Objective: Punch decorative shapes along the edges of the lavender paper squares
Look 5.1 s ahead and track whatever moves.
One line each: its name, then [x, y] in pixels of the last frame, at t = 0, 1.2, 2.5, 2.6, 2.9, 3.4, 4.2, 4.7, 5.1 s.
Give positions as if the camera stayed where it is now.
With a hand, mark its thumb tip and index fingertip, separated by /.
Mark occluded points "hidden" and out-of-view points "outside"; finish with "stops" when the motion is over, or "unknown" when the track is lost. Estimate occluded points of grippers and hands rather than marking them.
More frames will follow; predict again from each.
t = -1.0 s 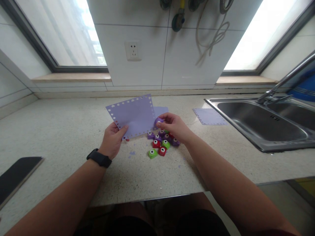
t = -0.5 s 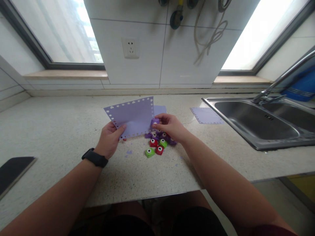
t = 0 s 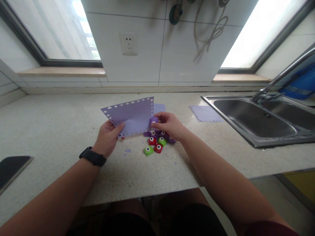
lavender paper square with punched edges: [130, 117] [131, 119] [134, 120] [133, 121] [133, 122] [131, 116] [128, 112] [127, 109] [126, 109]
purple craft punch: [154, 123] [154, 125] [157, 128] [156, 128] [156, 127] [158, 122] [161, 115] [161, 115] [154, 121]
left hand: [126, 124]/[124, 118] [127, 124]/[125, 120] [129, 126]/[128, 122] [129, 126]/[127, 123] [128, 126]/[127, 123] [127, 124]/[125, 120] [124, 122]/[122, 117] [120, 120]/[120, 115] [114, 116]/[120, 112]
right hand: [150, 125]/[151, 119] [150, 128]/[153, 122] [152, 133]/[158, 126] [151, 133]/[158, 125] [152, 132]/[158, 125] [154, 124]/[156, 120] [162, 107]/[161, 119] [163, 109]/[159, 118] [155, 115]/[152, 121]

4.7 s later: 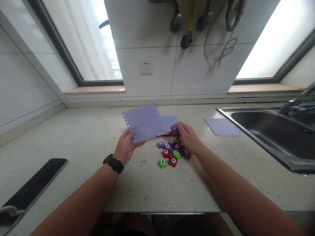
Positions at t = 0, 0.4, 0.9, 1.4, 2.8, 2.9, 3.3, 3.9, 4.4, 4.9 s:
lavender paper square with punched edges: [143, 122] [142, 122] [143, 123] [144, 123] [144, 130] [144, 130] [146, 130] [146, 129] [147, 129] [144, 129]
purple craft punch: [175, 128] [168, 134] [158, 153] [156, 157] stops
left hand: [137, 132]/[137, 127] [132, 129]/[137, 125] [133, 129]/[136, 125] [133, 129]/[137, 124] [147, 141]/[147, 133] [149, 144]/[149, 139] [149, 142]/[149, 144] [150, 142]/[149, 144] [149, 142]/[149, 143] [148, 140]/[148, 140]
right hand: [176, 123]/[172, 131] [169, 129]/[166, 134] [156, 152]/[158, 154] [153, 154]/[157, 156] [168, 127]/[167, 130] [169, 127]/[167, 129] [169, 126]/[168, 129] [171, 125]/[169, 127] [173, 125]/[170, 126] [169, 139]/[168, 142]

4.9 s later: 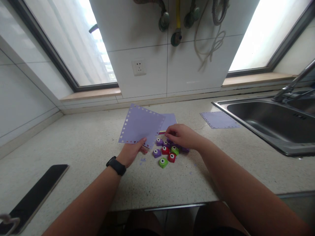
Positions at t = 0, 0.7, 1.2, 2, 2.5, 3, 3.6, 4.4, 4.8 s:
green craft punch: [163, 162] [163, 163] [168, 129] [176, 119] [176, 116] [175, 115] [174, 117] [176, 116] [177, 115]
right hand: [167, 135]/[166, 138] [167, 167]/[163, 163] [168, 135]/[171, 127] [176, 118]/[178, 117] [177, 114]/[179, 115] [176, 116]/[178, 113] [176, 116]/[176, 116] [179, 113]/[178, 115] [180, 113]/[179, 115]

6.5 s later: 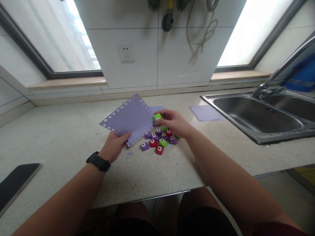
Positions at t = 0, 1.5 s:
left hand: [133, 132]/[132, 127] [132, 131]/[131, 134]
right hand: [155, 122]/[154, 115] [154, 127]/[154, 122]

